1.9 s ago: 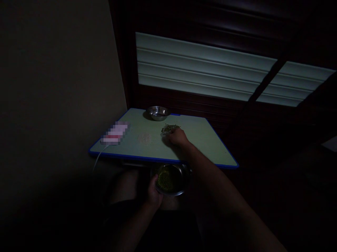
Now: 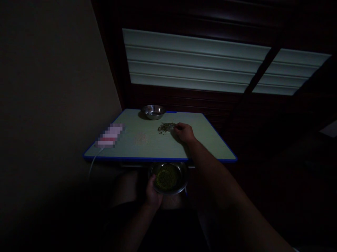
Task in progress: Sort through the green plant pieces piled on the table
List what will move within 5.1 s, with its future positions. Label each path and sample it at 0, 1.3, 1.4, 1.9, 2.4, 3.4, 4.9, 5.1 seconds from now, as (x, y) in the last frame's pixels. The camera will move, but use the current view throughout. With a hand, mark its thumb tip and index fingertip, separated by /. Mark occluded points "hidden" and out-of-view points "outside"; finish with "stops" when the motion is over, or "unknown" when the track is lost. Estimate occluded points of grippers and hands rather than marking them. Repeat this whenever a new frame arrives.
clear plastic scraper: (171, 128) (168, 129) (168, 129) (168, 133) (170, 132) (163, 144) (164, 152) (165, 152)
right hand: (175, 129)/(173, 129) (173, 131)/(171, 130) (173, 131)/(170, 130) (172, 133)/(170, 132) (174, 130)/(173, 130) (166, 143)/(165, 141) (169, 151)/(168, 148) (169, 152)/(168, 148)

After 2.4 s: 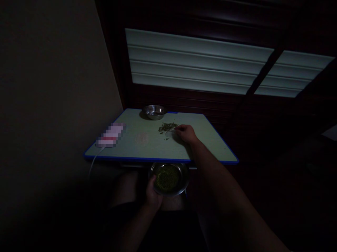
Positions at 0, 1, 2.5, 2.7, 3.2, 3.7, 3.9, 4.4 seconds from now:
clear plastic scraper: (171, 132) (164, 144) (165, 152) (165, 153) (166, 152) (165, 141) (166, 128) (168, 128)
right hand: (175, 131)/(174, 130) (167, 144)/(166, 141) (170, 151)/(169, 148) (170, 152)/(169, 149) (170, 152)/(169, 149) (171, 139)/(175, 140) (171, 131)/(174, 129) (172, 130)/(173, 129)

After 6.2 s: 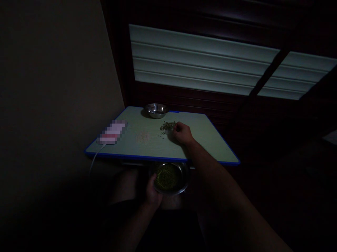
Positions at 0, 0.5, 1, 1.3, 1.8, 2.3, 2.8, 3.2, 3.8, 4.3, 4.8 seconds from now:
clear plastic scraper: (170, 127) (170, 128) (170, 127) (170, 128) (170, 128) (169, 128) (167, 128) (167, 128) (160, 132) (161, 137) (166, 137)
right hand: (174, 131)/(175, 131) (174, 131)/(174, 131) (174, 130)/(174, 129) (174, 130)/(174, 130) (174, 130)/(175, 130) (173, 130)/(173, 130) (172, 130)/(172, 130) (170, 131)/(170, 130) (164, 132)/(164, 131) (164, 136)/(166, 134) (170, 134)/(172, 134)

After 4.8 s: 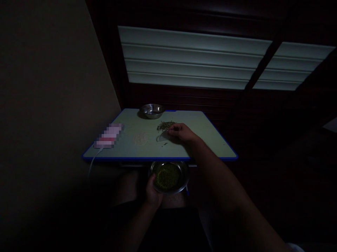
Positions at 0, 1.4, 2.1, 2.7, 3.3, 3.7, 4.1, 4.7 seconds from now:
clear plastic scraper: (163, 137) (164, 151) (164, 133) (174, 125) (171, 127) (177, 126) (178, 129) (177, 130)
right hand: (167, 134)/(169, 133) (168, 150)/(169, 149) (170, 132)/(173, 131) (179, 126)/(177, 125) (176, 129)/(174, 128) (182, 128)/(179, 127) stops

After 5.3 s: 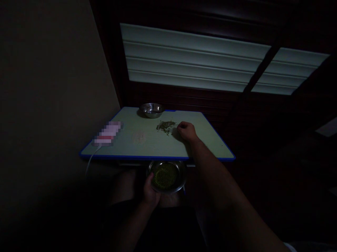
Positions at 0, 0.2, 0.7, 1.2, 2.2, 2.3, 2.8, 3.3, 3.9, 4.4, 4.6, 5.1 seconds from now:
clear plastic scraper: (174, 130) (174, 130) (173, 131) (171, 132) (171, 129) (171, 129) (171, 129) (171, 130) (170, 135) (168, 145) (168, 148) (166, 152)
right hand: (179, 129)/(177, 129) (178, 129)/(176, 130) (177, 129)/(176, 130) (176, 130)/(175, 131) (176, 129)/(174, 129) (176, 129)/(174, 129) (176, 129)/(175, 130) (176, 130)/(174, 129) (174, 134)/(174, 134) (173, 146)/(174, 145) (173, 148)/(174, 148) (173, 153)/(172, 152)

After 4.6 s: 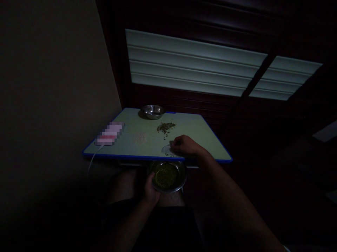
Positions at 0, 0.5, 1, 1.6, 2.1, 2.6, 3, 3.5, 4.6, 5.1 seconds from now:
clear plastic scraper: (168, 149) (166, 153) (175, 135) (171, 134) (163, 137) (161, 145) (162, 150) (163, 151) (164, 141) (173, 127)
right hand: (173, 149)/(174, 149) (173, 154)/(172, 153) (178, 135)/(178, 135) (174, 134)/(174, 134) (168, 138)/(167, 137) (166, 144)/(165, 144) (168, 149)/(166, 149) (169, 150)/(168, 150) (170, 141)/(171, 139) (178, 129)/(178, 127)

